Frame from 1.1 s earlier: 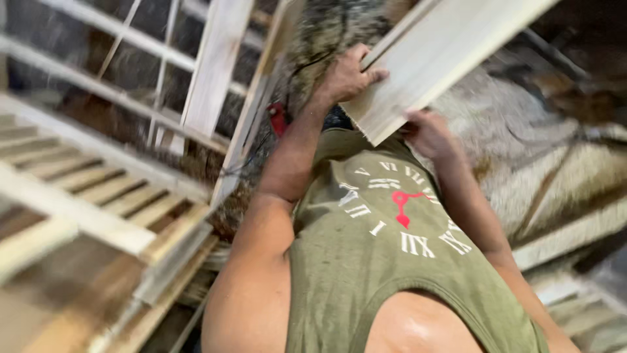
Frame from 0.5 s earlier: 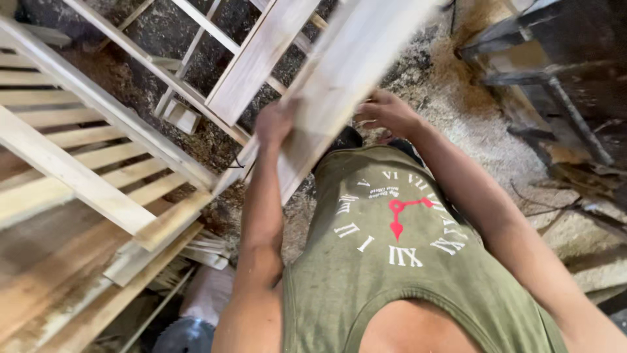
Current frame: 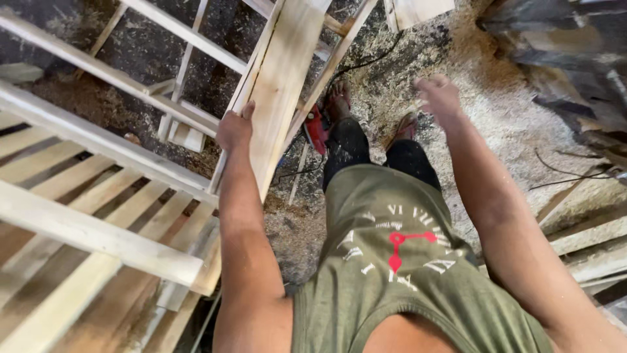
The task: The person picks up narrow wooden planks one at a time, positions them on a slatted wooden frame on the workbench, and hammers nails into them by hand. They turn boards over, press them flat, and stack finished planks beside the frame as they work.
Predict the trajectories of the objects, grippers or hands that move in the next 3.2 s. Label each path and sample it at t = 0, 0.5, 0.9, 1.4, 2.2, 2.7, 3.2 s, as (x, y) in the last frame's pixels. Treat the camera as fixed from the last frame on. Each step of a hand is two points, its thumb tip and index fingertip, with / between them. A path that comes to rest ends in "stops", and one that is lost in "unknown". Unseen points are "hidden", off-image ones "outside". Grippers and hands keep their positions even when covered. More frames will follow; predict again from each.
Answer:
pale wooden plank: (282, 83) (282, 56) (282, 61) (282, 61) (282, 61) hidden hidden
pale wooden plank with a tan face: (422, 10) (415, 24) (405, 11) (420, 63) outside outside outside
left hand: (255, 99)/(238, 119) (274, 107)/(248, 101) (362, 92)/(345, 89) (422, 43)/(405, 39) outside outside outside
right hand: (414, 77)/(423, 76) outside (438, 31)/(434, 39) (482, 163)/(481, 150) (555, 219)/(562, 211) (616, 205)/(605, 198) (621, 193)/(600, 187)

